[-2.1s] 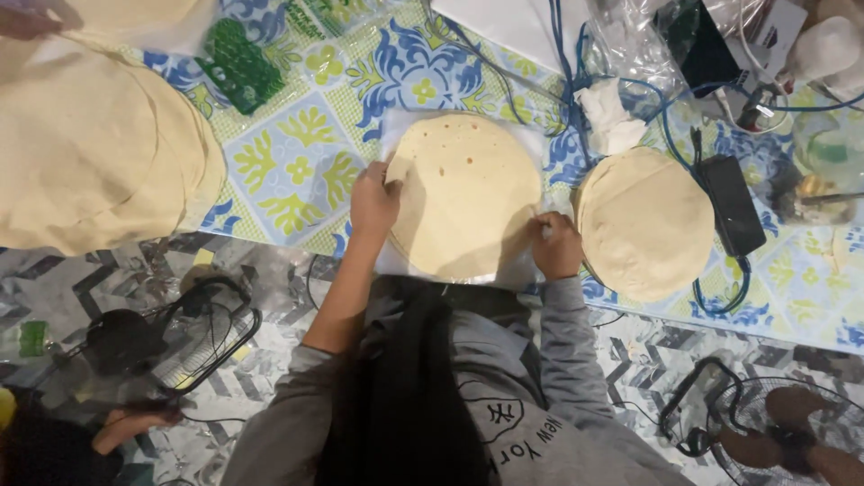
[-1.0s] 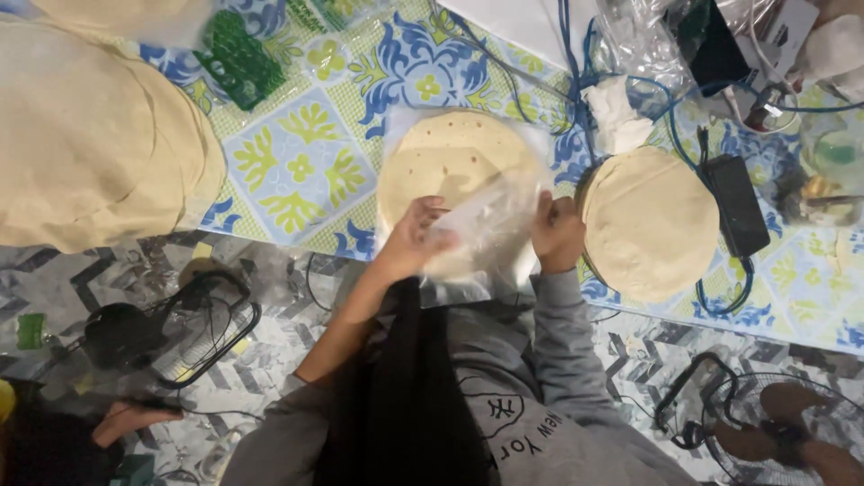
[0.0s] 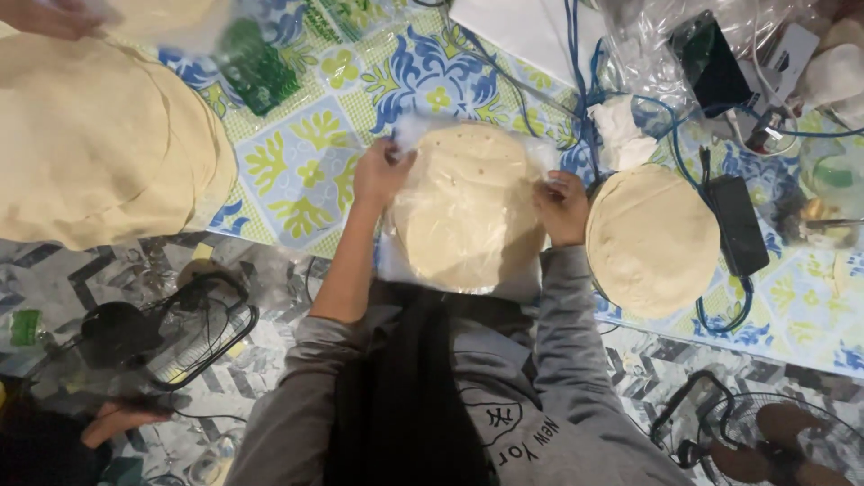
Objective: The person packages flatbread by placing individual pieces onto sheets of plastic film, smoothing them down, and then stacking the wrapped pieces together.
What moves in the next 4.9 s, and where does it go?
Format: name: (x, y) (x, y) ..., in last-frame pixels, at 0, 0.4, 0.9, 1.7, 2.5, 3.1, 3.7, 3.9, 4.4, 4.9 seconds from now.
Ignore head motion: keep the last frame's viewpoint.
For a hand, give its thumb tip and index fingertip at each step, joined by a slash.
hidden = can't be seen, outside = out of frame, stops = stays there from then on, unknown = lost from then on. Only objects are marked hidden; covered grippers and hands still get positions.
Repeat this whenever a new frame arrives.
clear plastic sheet: (468, 216) (466, 218) (461, 231) (452, 235) (463, 235) (473, 235) (473, 235) (473, 235) hidden hidden
round flatbread with brown spots: (655, 240) (655, 240) (655, 240) (655, 240) (655, 240) (656, 266) (697, 326) (519, 361) (481, 236) (469, 243)
left hand: (410, 154)/(392, 154) (392, 236)/(371, 220) (378, 276)/(359, 265) (473, 296)/(482, 280) (391, 304)/(404, 275) (366, 256)/(362, 246) (422, 273)/(405, 235) (456, 328)/(451, 272) (407, 230)/(398, 217) (457, 293)/(472, 286)
right hand: (536, 189)/(553, 176) (541, 243)/(560, 228) (532, 289)/(545, 271) (508, 173)/(517, 150) (493, 316)/(487, 296) (620, 278)/(625, 274) (759, 377)/(756, 384) (613, 352)/(607, 346) (552, 235)/(564, 224) (503, 319)/(487, 332)

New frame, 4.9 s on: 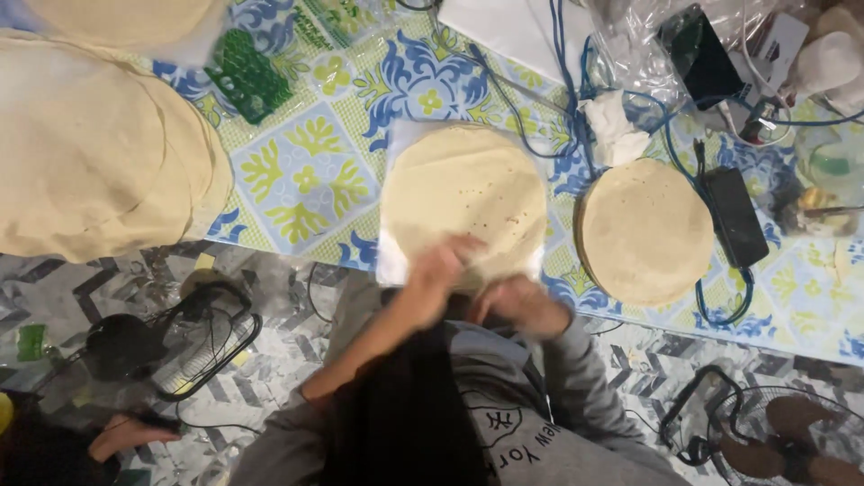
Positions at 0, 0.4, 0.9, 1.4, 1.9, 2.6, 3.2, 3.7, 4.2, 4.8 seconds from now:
left hand: (451, 257)/(467, 252) (473, 353)/(501, 370) (523, 336)/(534, 306) (522, 323)/(522, 321) (516, 327)/(513, 327) (518, 332)/(511, 324) (468, 319)/(473, 324) (446, 332)/(464, 297) (475, 311)/(480, 317) (485, 322)/(498, 322)
right hand: (499, 284)/(485, 300) (453, 386)/(451, 346) (597, 316)/(540, 326) (585, 318)/(544, 276) (567, 319)/(530, 285) (547, 312)/(519, 327) (478, 324)/(487, 316) (472, 354)/(462, 325) (485, 327)/(479, 278) (471, 352)/(459, 313)

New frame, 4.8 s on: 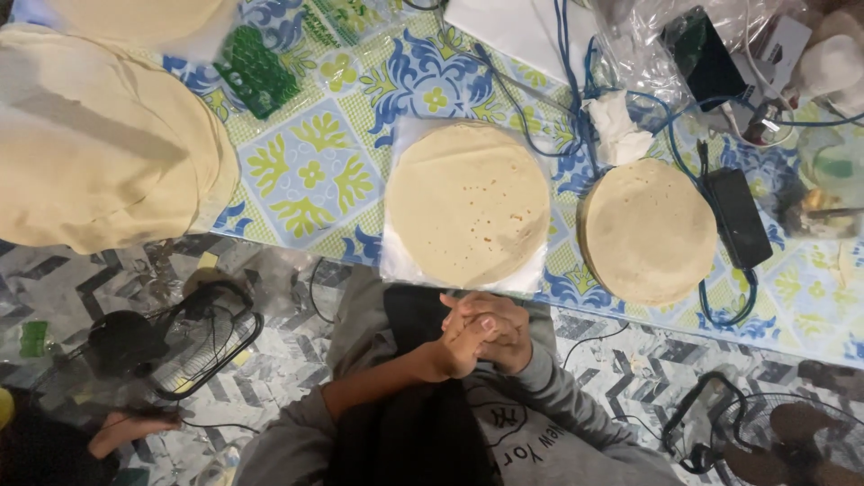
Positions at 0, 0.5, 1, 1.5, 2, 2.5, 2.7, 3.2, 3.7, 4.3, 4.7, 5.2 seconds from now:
clear plastic sheet: hidden hidden hidden hidden hidden hidden hidden hidden hidden hidden outside (455, 196)
left hand: (487, 321)/(501, 321) (486, 320)/(492, 345) (480, 335)/(501, 330) (446, 319)/(485, 293) (506, 349)/(493, 351) (523, 363)/(513, 333) (486, 316)/(474, 319) (292, 314)/(290, 326) (342, 342)/(338, 337) (338, 340)/(338, 345) (300, 294)/(300, 295) (448, 242)/(446, 221)
right hand: (474, 349)/(462, 309) (460, 349)/(457, 294) (474, 349)/(452, 300) (466, 325)/(466, 283) (515, 324)/(461, 314) (488, 340)/(468, 313) (633, 306)/(611, 314) (669, 399)/(655, 399) (724, 229)/(727, 217) (549, 38)/(549, 32) outside (512, 209)/(508, 215)

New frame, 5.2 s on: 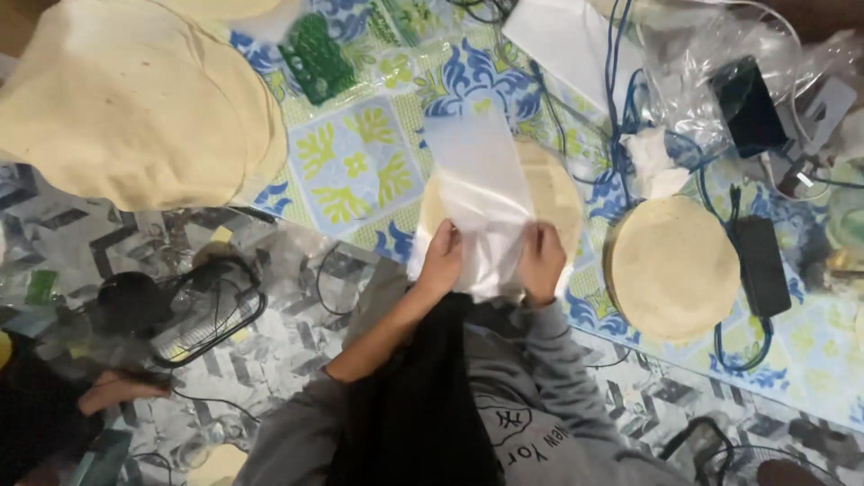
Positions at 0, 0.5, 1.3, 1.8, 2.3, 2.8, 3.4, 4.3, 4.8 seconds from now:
clear plastic sheet: (481, 200) (496, 241) (491, 224) (493, 203) (504, 167) (508, 186) (514, 219) stops
clear plastic sheet: hidden (513, 274) (607, 169) (597, 107) stops
left hand: (466, 242)/(467, 223) (486, 253)/(479, 248) (433, 246)/(424, 244) (436, 208)/(425, 197) (437, 144)/(427, 141) (464, 234)/(463, 204) (424, 268)/(435, 262) (501, 293)/(503, 288) (506, 317)/(507, 302)
right hand: (533, 221)/(528, 226) (523, 271)/(531, 251) (633, 170)/(632, 169) (527, 194)/(548, 170) (568, 173)/(589, 165) (562, 221)/(569, 213) (554, 306)/(559, 300) (517, 204)/(520, 201) (614, 235)/(635, 228)

